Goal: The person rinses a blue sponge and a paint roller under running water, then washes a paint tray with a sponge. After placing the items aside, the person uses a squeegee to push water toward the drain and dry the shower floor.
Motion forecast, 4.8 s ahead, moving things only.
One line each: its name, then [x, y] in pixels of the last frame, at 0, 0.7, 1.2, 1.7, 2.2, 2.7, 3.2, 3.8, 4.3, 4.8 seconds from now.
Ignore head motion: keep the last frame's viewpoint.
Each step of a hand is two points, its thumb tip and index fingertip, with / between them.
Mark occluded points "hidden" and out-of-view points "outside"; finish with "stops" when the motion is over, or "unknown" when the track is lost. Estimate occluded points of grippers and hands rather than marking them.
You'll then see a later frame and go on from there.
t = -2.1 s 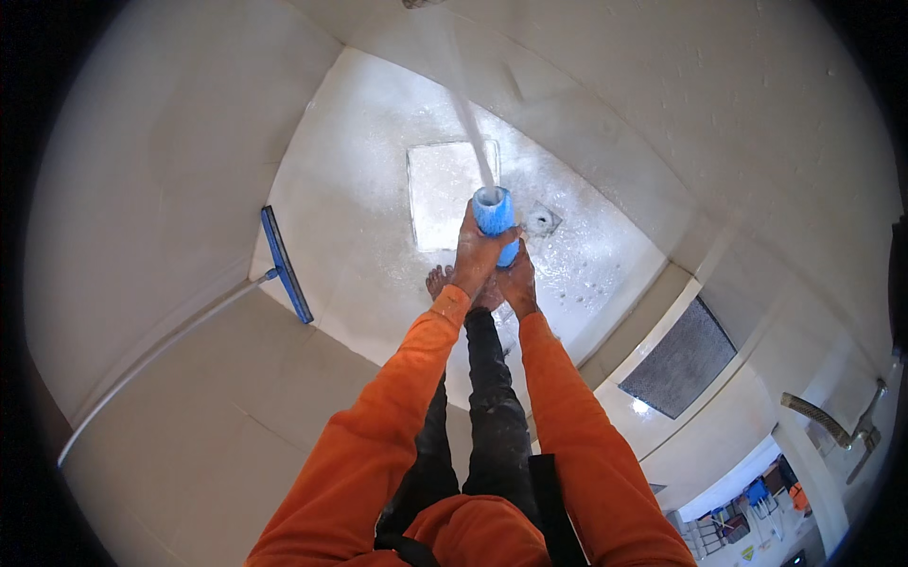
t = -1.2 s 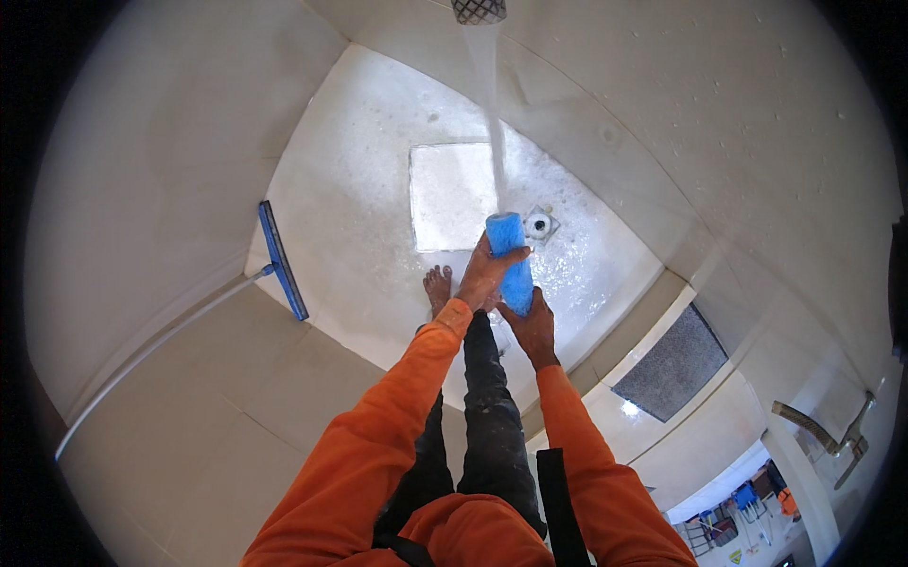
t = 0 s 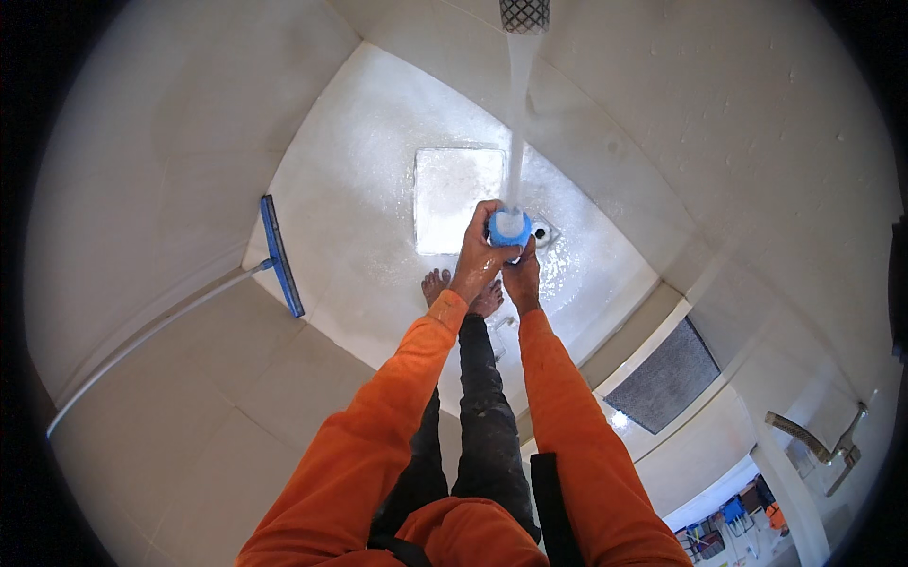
blue paint roller sleeve: [509, 230] [506, 234] [509, 235] [499, 276] [511, 285] [495, 259] [463, 225] [471, 255] [491, 236] [472, 272]
left hand: [519, 250]/[505, 210] [516, 243]/[501, 202] [522, 237]/[506, 201] [512, 254]/[510, 263] [517, 236]/[521, 238] [471, 201]/[475, 209] [413, 215]/[415, 217] [462, 291]/[463, 268] [491, 265]/[480, 237] [481, 269]/[490, 276]
right hand: [497, 251]/[515, 234] [495, 264]/[516, 245] [500, 265]/[518, 246] [493, 313]/[527, 288] [517, 310]/[502, 310] [498, 274]/[497, 278] [510, 210]/[510, 206] [488, 225]/[479, 210] [488, 210]/[506, 204] [499, 205]/[493, 200]

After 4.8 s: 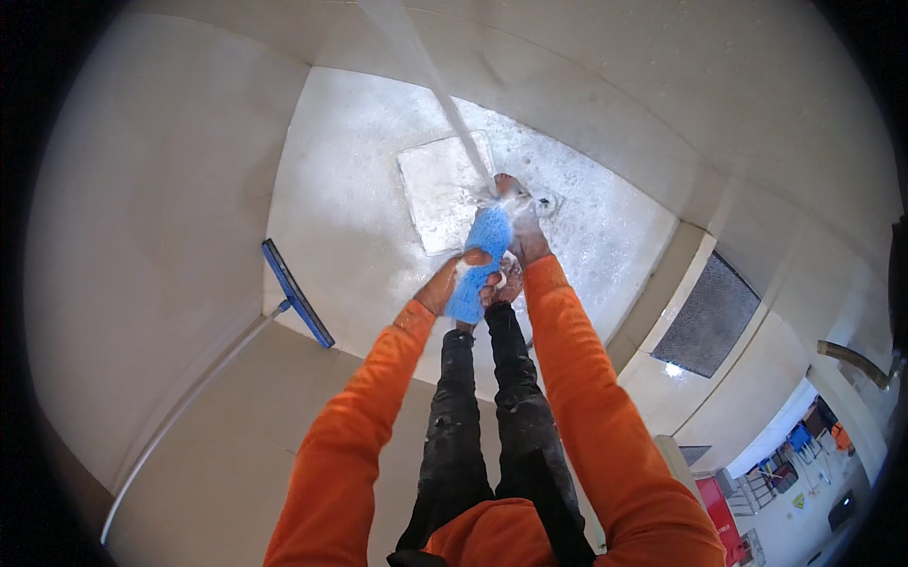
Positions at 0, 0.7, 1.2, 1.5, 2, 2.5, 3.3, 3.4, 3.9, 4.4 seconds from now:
blue paint roller sleeve: [481, 261] [485, 250] [501, 221] [488, 241] [492, 232] [494, 208] [483, 208] [484, 202] [472, 216] [503, 209]
left hand: [488, 256]/[501, 262] [474, 255]/[499, 261] [487, 274]/[463, 255] [474, 240]/[509, 256] [487, 264]/[468, 234] [489, 251]/[466, 214] [490, 252]/[452, 227] [489, 257]/[452, 235] [479, 243]/[478, 234] [481, 239]/[497, 249]
right hand: [492, 185]/[486, 181] [514, 179]/[488, 164] [482, 210]/[523, 205] [523, 169]/[492, 153] [521, 169]/[537, 171] [494, 168]/[511, 171] [466, 220]/[464, 229] [468, 210]/[470, 216] [479, 199]/[457, 208] [482, 221]/[474, 232]

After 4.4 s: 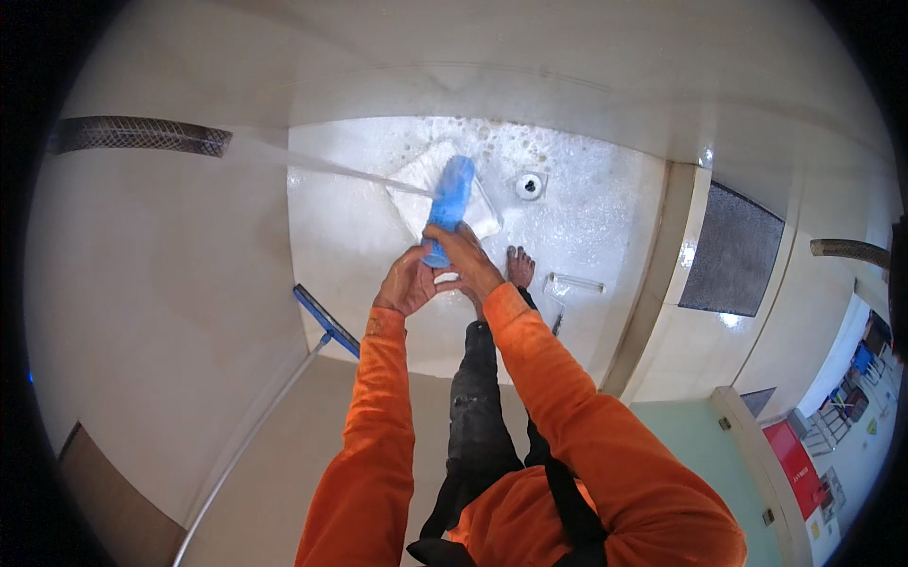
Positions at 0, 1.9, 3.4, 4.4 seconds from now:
blue paint roller sleeve: [448, 210] [462, 220] [436, 293] [482, 306]
left hand: [431, 241]/[452, 245] [450, 194]/[460, 194] [448, 281]/[448, 282] [451, 252]/[460, 247]
right hand: [433, 225]/[438, 236] [481, 227]/[476, 229] [438, 330]/[452, 302] [502, 329]/[479, 330]

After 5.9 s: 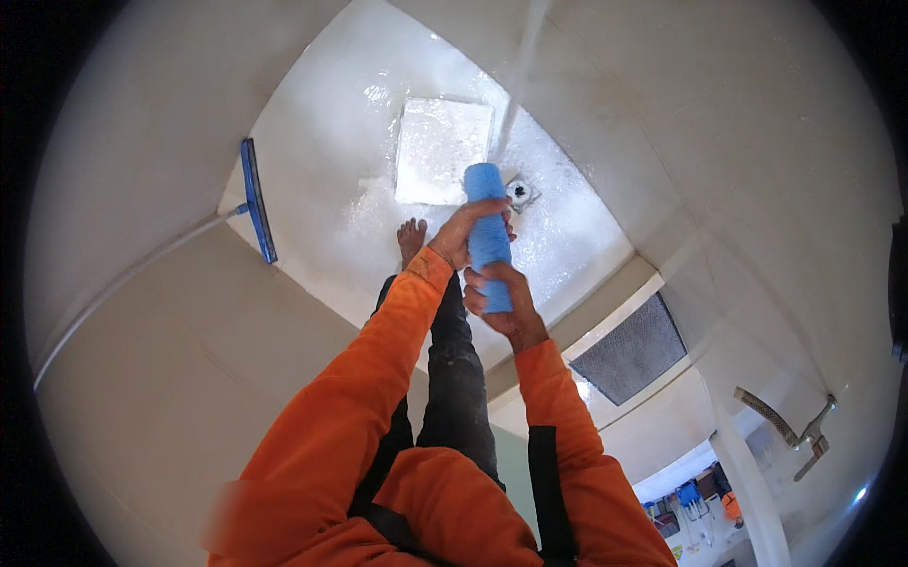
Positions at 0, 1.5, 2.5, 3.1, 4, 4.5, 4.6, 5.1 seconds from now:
blue paint roller sleeve: [490, 238] [490, 158] [463, 189] [466, 193] [463, 302] [504, 336] [506, 339] [527, 352]
left hand: [501, 199]/[510, 201] [497, 153]/[498, 160] [447, 181]/[445, 182] [451, 201]/[460, 217] [428, 324]/[438, 328] [479, 365]/[481, 340] [482, 369]/[482, 339] [500, 377]/[498, 344]
right hand: [493, 266]/[471, 261] [470, 169]/[465, 172] [467, 146]/[466, 149] [486, 155]/[478, 154] [524, 245]/[521, 234] [558, 304]/[565, 308] [559, 310]/[565, 312] [572, 329]/[576, 331]

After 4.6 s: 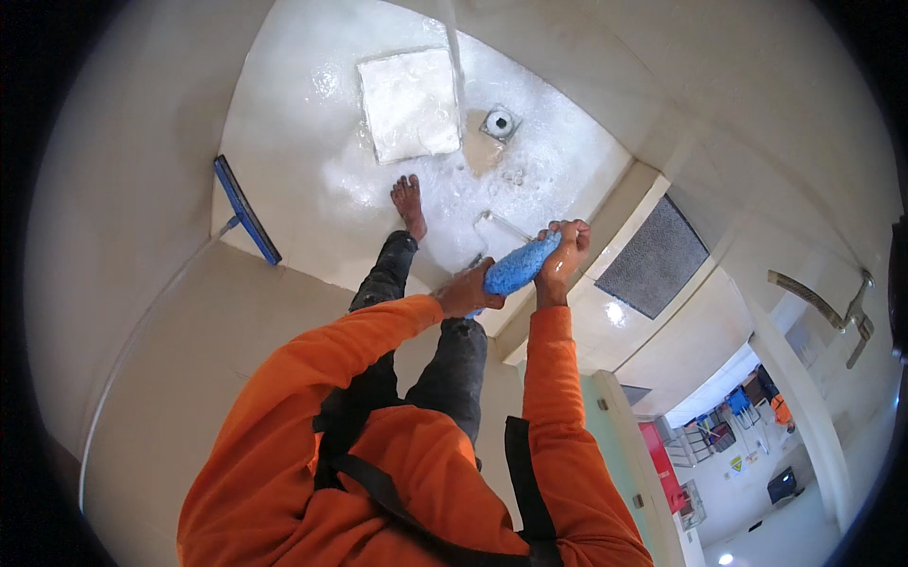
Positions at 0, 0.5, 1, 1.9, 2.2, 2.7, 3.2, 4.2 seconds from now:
blue paint roller sleeve: [518, 266] [543, 275] [577, 281] [613, 296] [595, 276] [573, 245] [576, 264] [632, 235]
metal paint roller frame: [490, 230] [490, 230] [490, 230] [490, 230] [490, 230] [490, 230] [490, 230] [472, 215]
left hand: [501, 303]/[494, 272] [522, 308]/[513, 274] [574, 321]/[570, 308] [607, 326]/[616, 329] [591, 315]/[587, 316] [559, 277]/[546, 253] [555, 317]/[557, 274] [466, 233]/[466, 235]
right hand: [564, 223]/[571, 225] [585, 244]/[589, 245] [619, 253]/[608, 236] [635, 291]/[617, 263] [602, 271]/[591, 245] [573, 242]/[581, 238] [565, 263]/[589, 254] [637, 232]/[653, 243]

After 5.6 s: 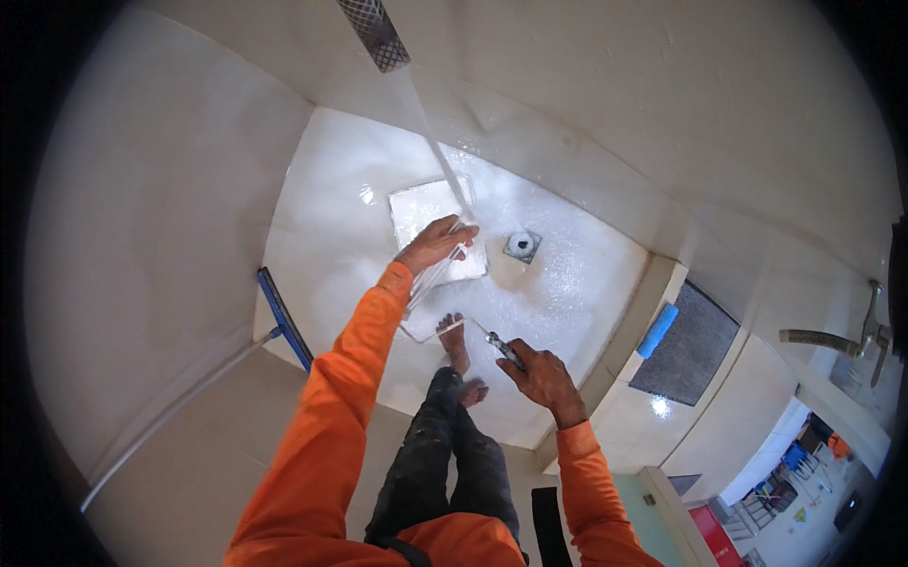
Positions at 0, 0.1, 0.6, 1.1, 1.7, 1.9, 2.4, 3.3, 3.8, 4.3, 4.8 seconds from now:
metal paint roller frame: [437, 315] [438, 312] [490, 289] [475, 275] [496, 280] [482, 284] [602, 348] [606, 402] [605, 397] [614, 377] [617, 382]
white paint tray: [437, 228] [437, 228] [437, 228] [437, 228] [437, 228] [437, 228] [437, 228] [436, 225] [455, 262] [474, 292] [490, 283]
left hand: [477, 230]/[473, 230] [485, 230]/[478, 225] [474, 217]/[482, 227] [450, 256]/[456, 258] [464, 222]/[477, 225] [460, 226]/[468, 221] [373, 341]/[371, 336] [429, 258]/[436, 258] [440, 304]/[440, 301] [453, 319]/[453, 316] [463, 307]/[455, 299]
right hand: [504, 362]/[515, 351] [506, 366]/[517, 354] [496, 362]/[496, 352] [468, 315]/[468, 321] [494, 341]/[485, 345] [484, 336]/[477, 347] [588, 386]/[586, 389] [585, 406]/[580, 406] [591, 400]/[585, 402] [590, 379]/[586, 380] [589, 378]/[590, 376]

